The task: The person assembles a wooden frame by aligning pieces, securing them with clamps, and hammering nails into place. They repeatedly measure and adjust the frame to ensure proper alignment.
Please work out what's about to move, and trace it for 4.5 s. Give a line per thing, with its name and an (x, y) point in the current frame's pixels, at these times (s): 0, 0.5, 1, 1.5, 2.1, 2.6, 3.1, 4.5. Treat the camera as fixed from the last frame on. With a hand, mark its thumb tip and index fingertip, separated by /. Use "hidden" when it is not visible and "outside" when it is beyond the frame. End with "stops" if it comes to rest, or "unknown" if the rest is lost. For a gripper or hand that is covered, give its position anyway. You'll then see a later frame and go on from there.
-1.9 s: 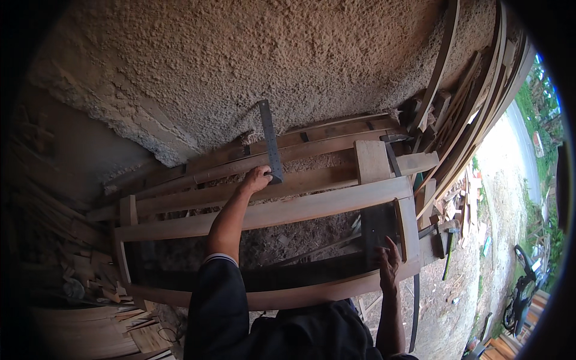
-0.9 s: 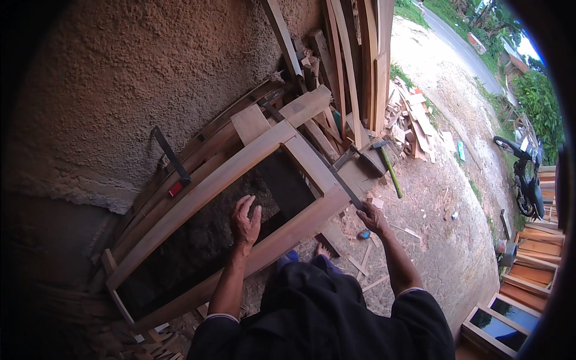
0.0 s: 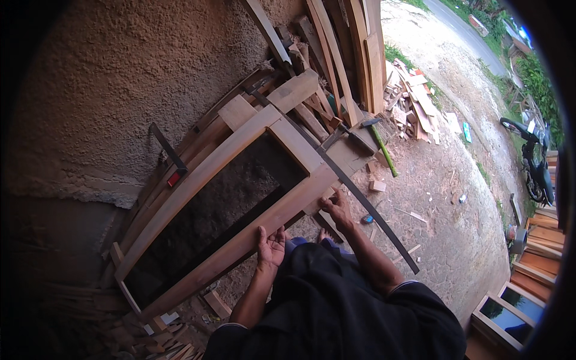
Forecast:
long metal bar clamp: (347, 181) (338, 171) (335, 170) (332, 163) (330, 194) (296, 206) (293, 215) (295, 219)
left hand: (258, 227)/(272, 222) (271, 225)/(288, 224) (267, 229)/(282, 223) (269, 229)/(285, 225) (313, 215)/(325, 215) (307, 209)/(316, 210) (306, 219)/(313, 221) (304, 219)/(313, 229)
right hand: (321, 198)/(327, 187) (355, 190)/(361, 183) (350, 192)/(354, 197) (352, 193)/(362, 196) (359, 248)/(368, 252) (349, 274)/(359, 273) (337, 281)/(348, 282) (369, 239)/(367, 233)

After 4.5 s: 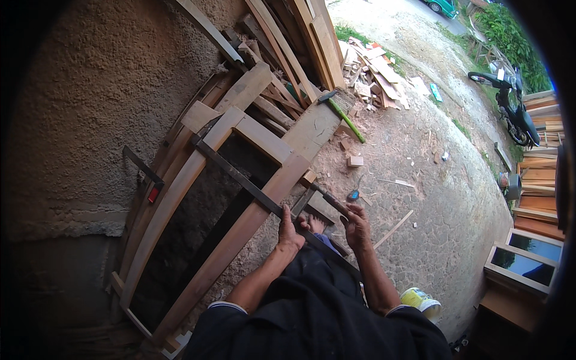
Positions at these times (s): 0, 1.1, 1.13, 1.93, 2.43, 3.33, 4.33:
left hand: (282, 205)/(294, 213) (278, 206)/(294, 217) (277, 206)/(293, 216) (287, 203)/(291, 212) (286, 203)/(290, 215) (283, 202)/(289, 218) (330, 189)/(315, 181)
right hand: (352, 210)/(350, 205) (317, 252)/(321, 253) (316, 252)/(321, 253) (317, 248)/(325, 250) (341, 225)/(351, 213) (345, 212)/(343, 212) (334, 213)/(339, 203)

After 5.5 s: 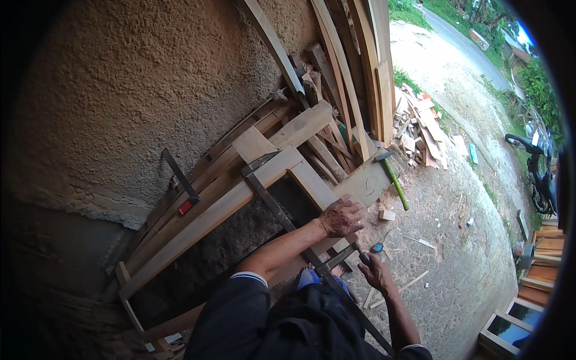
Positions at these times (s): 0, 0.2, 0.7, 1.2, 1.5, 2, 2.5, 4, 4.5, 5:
left hand: (357, 221)/(356, 210) (283, 159)/(273, 146) (274, 155)/(268, 147) stops
right hand: (359, 267)/(367, 258) (358, 267)/(368, 253) (354, 266)/(360, 260) (354, 270)/(358, 268) (355, 267)/(362, 259) (356, 266)/(365, 257) (358, 269)/(367, 260) (358, 268)/(365, 257) (357, 279)/(359, 277) (357, 270)/(365, 272)

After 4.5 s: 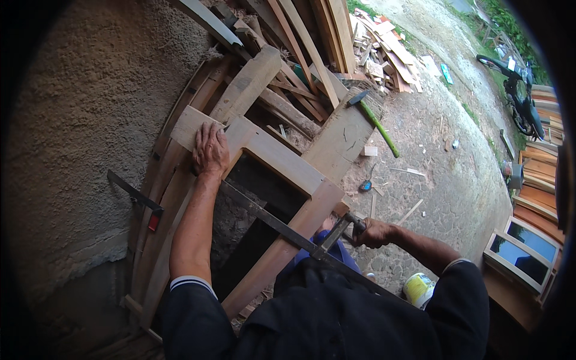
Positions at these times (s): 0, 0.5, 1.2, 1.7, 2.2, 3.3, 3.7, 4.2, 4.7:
small thin nail: hidden hidden hidden hidden hidden hidden hidden (372, 160) (337, 179)
left hand: (221, 132)/(214, 124) (222, 134)/(214, 125) (259, 140)/(246, 121) (283, 147)/(266, 128) (360, 177)/(372, 171) (332, 162)/(338, 154) (346, 159)/(354, 154) (364, 158)/(368, 146) (304, 168)/(314, 161)
right hand: (357, 244)/(359, 242) (354, 231)/(363, 231) (359, 183)/(357, 173) (348, 154)/(354, 141) (355, 141)/(336, 128) (353, 153)/(345, 142) (371, 167)/(368, 156) (375, 170)/(377, 163) (347, 180)/(348, 177)

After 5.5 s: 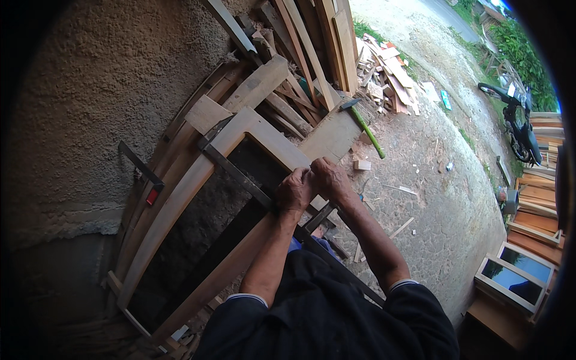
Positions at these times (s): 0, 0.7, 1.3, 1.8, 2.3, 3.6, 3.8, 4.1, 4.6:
hammer with green handle: (364, 127) (361, 122) (350, 161) (327, 178) (327, 175) (330, 177) (325, 173) (325, 175) (324, 180)
left hand: (308, 172)/(305, 171) (306, 173)/(304, 170) (305, 174)/(305, 170) (307, 171)/(305, 169) (308, 170)/(308, 172) (298, 135)/(298, 134) stops
right hand: (315, 174)/(316, 169) (370, 145)/(377, 133) (347, 186)/(349, 175) (338, 205)/(334, 178) (342, 202)/(332, 175) (339, 206)/(331, 176) stops

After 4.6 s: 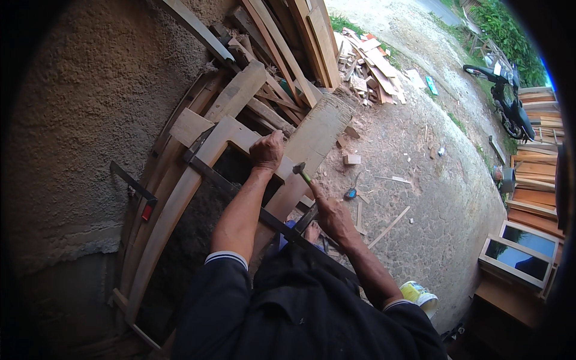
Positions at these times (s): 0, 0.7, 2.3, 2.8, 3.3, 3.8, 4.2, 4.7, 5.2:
hammer with green handle: (308, 180) (305, 181) (303, 160) (292, 155) (291, 156) (305, 184) (302, 182) (301, 183) (308, 186)
left hand: (281, 136)/(279, 135) (282, 135)/(279, 134) (280, 185)/(280, 181) (291, 181)/(289, 180) (293, 178)/(291, 180) (288, 179)/(288, 177) (287, 179)/(287, 175) (278, 143)/(275, 143) (277, 145)/(275, 146)
right hand: (325, 204)/(317, 177) (324, 208)/(311, 183) (301, 184)/(302, 183) (300, 181)/(302, 175) (299, 182)/(297, 167) (324, 210)/(313, 183) stops

